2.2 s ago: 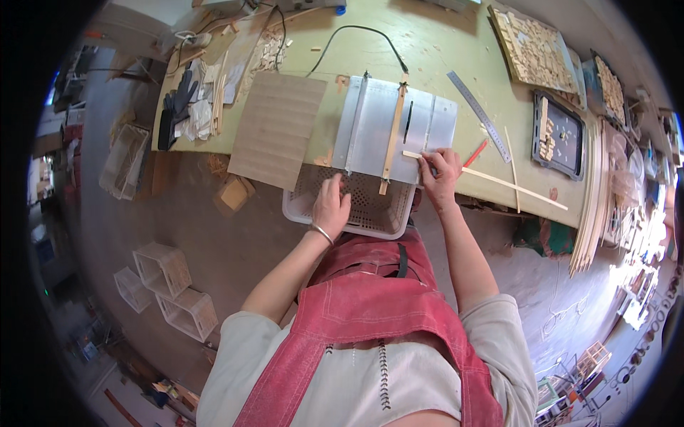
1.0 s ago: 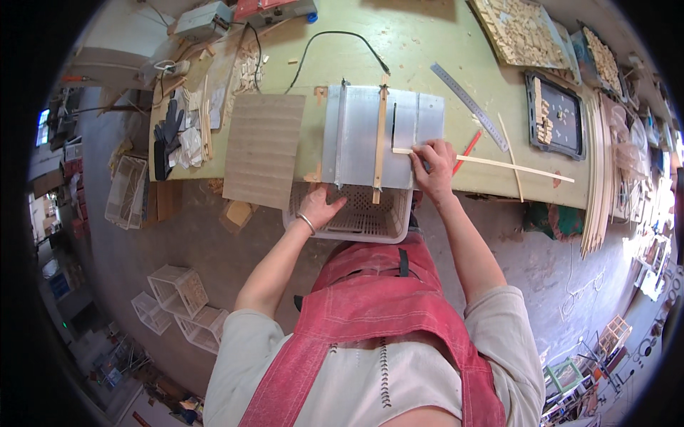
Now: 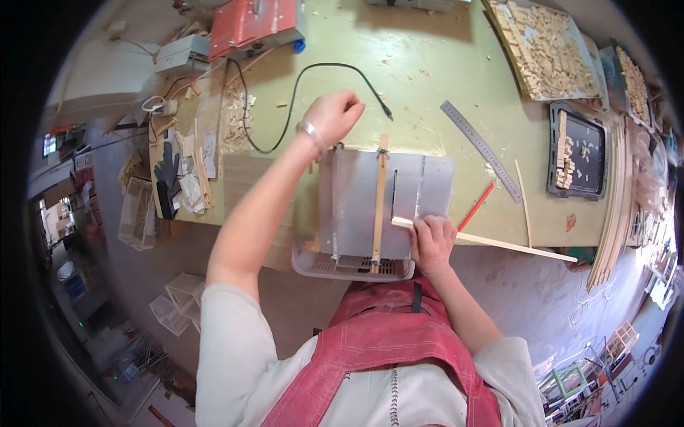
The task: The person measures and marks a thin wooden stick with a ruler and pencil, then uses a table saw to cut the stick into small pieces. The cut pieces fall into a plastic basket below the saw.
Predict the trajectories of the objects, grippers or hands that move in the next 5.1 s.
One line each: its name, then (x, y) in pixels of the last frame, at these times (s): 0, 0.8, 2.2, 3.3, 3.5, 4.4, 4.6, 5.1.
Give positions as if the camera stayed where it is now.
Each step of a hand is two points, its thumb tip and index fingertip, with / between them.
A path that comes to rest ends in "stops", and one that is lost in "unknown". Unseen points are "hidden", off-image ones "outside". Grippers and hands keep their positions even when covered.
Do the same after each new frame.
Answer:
long thin wooden stick: (486, 241) (485, 242) (482, 237) (492, 238) (491, 237) (493, 230) stops
black power cable: (295, 91) (300, 97) (307, 105) stops
left hand: (362, 109)/(354, 116) (382, 143)/(372, 147) (360, 133)/(358, 129) (405, 216)/(373, 177) (401, 211)/(373, 176) (356, 239)/(340, 231) (356, 238)/(339, 228) (350, 246)/(336, 224)
right hand: (412, 231)/(416, 220) (409, 252)/(408, 241) (412, 244)/(410, 234) (416, 212)/(421, 208) stops

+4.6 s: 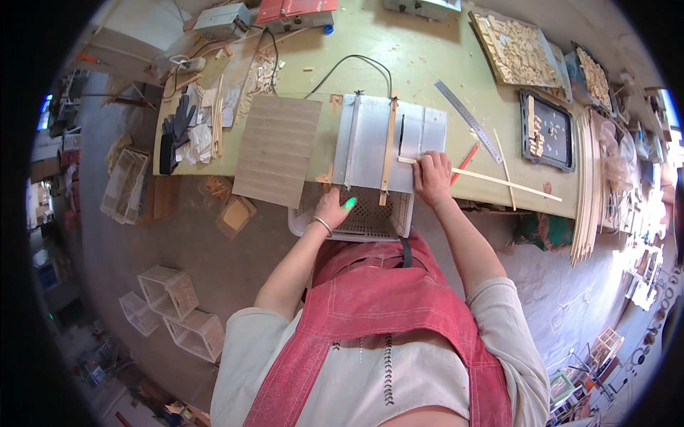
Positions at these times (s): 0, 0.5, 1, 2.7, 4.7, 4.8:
left hand: (354, 200)/(338, 192) (349, 205)/(336, 187) (350, 205)/(334, 187) (356, 197)/(355, 194) (385, 169)/(383, 165) (386, 171)/(383, 167)
right hand: (415, 165)/(420, 162) (413, 166)/(419, 163) (413, 162)/(419, 160) (407, 176)/(409, 172) (411, 165)/(416, 163) (408, 169)/(413, 167)

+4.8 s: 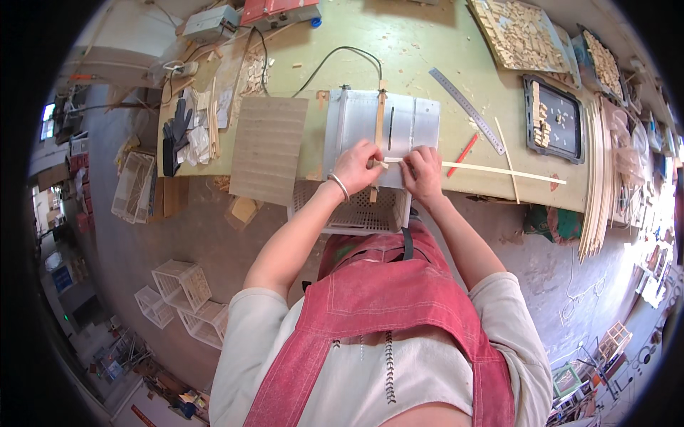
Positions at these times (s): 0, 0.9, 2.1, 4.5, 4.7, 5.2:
long thin wooden stick: (478, 168) (475, 158) (473, 164) (469, 169) (468, 166) (469, 157)
left hand: (379, 166)/(377, 161) (381, 147)/(379, 144) (381, 153)/(378, 150) (380, 156)/(379, 152) (380, 153)/(378, 150) (380, 140)/(379, 137)
right hand: (403, 163)/(408, 161) (407, 152)/(412, 148) (405, 157)/(410, 154) (398, 162)/(403, 157) (407, 159)/(412, 156) (408, 147)/(413, 144)

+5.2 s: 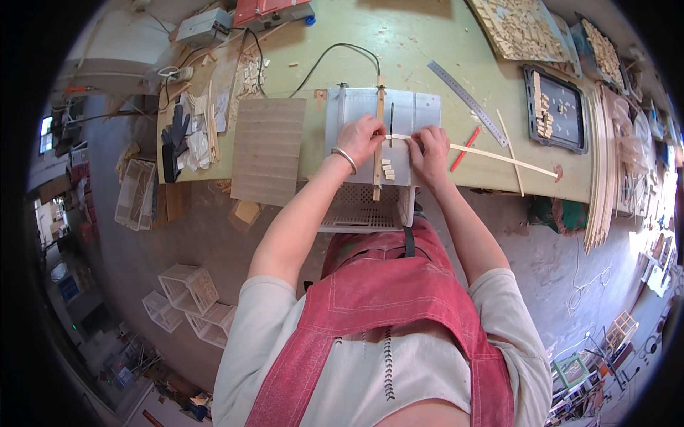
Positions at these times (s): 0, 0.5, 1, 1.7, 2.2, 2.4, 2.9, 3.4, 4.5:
left hand: (381, 137)/(380, 134) (382, 151)/(380, 148) (382, 141)/(380, 138) (382, 151)/(381, 147) (382, 143)/(380, 140) (382, 138)/(380, 136) (383, 150)/(381, 147) (382, 144)/(380, 140) (381, 150)/(380, 146)
right hand: (409, 142)/(415, 139) (403, 157)/(408, 151) (410, 147)/(415, 144) (401, 155)/(406, 151) (409, 148)/(413, 145) (409, 144)/(414, 141) (401, 156)/(406, 151) (409, 149)/(414, 146) (408, 154)/(413, 151)

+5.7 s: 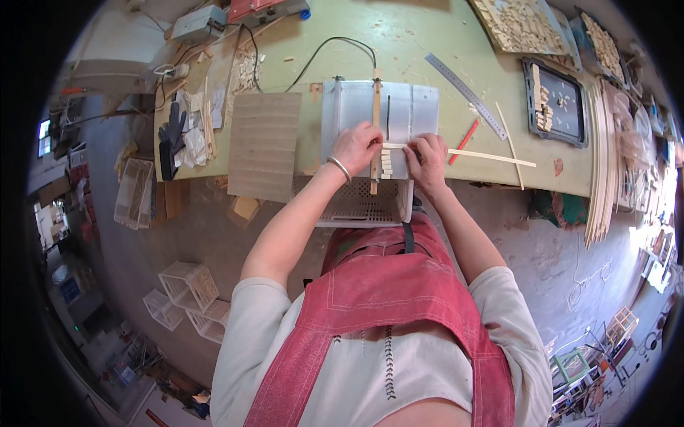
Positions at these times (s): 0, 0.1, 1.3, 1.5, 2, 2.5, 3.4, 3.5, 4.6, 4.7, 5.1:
long thin wooden stick: (461, 153) (461, 153) (458, 155) (459, 149) (460, 141) (456, 154) (457, 148) (457, 152) (453, 139) (453, 139) (451, 154)
left hand: (378, 144)/(377, 141) (378, 143)/(377, 141) (378, 147)/(376, 144) (378, 141)/(376, 138) (377, 132)/(377, 130) (377, 147)/(376, 144) (376, 138)/(376, 135) (376, 148)/(377, 145) (378, 132)/(377, 128) (378, 131)/(376, 127) (377, 150)/(376, 147)
right hand: (407, 149)/(411, 146) (407, 149)/(411, 145) (405, 152)/(410, 148) (406, 146)/(411, 143) (407, 135)/(413, 133) (405, 151)/(410, 148) (409, 142)/(413, 139) (406, 148)/(411, 144) (406, 137)/(411, 134) (407, 136)/(411, 133) (400, 152)/(405, 148)

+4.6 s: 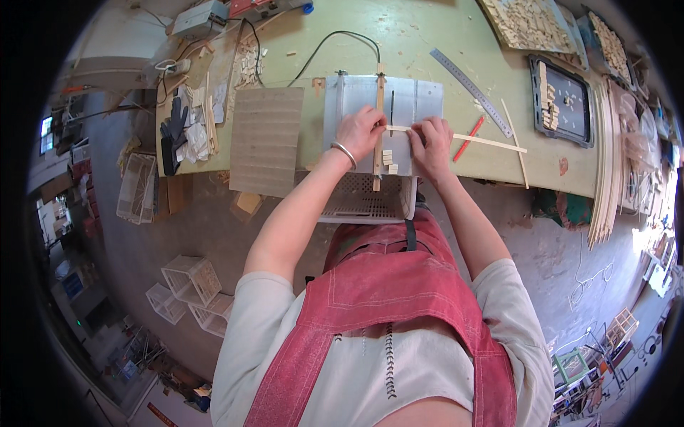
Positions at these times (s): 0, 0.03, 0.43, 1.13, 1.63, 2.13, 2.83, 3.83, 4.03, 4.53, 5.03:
long thin wooden stick: (457, 136) (457, 136) (455, 151) (456, 138) (455, 149) (454, 146) (455, 149) (452, 136) (455, 137) (451, 150) (452, 137)
left hand: (381, 127)/(380, 123) (381, 126)/(380, 122) (381, 145)/(379, 142) (381, 131)/(380, 128) (379, 143)/(379, 139) (380, 139)/(379, 135) (381, 144)/(379, 140) (381, 126)/(380, 122) (381, 130)/(380, 126) (379, 140)/(379, 137) (381, 128)/(380, 126)
right hand: (410, 132)/(415, 130) (411, 131)/(415, 129) (404, 148)/(408, 144) (408, 136)/(414, 133) (408, 145)/(414, 141) (410, 144)/(416, 141) (410, 145)/(415, 142) (409, 131)/(414, 128) (412, 130)/(416, 128) (407, 147)/(412, 144) (407, 134)/(413, 131)

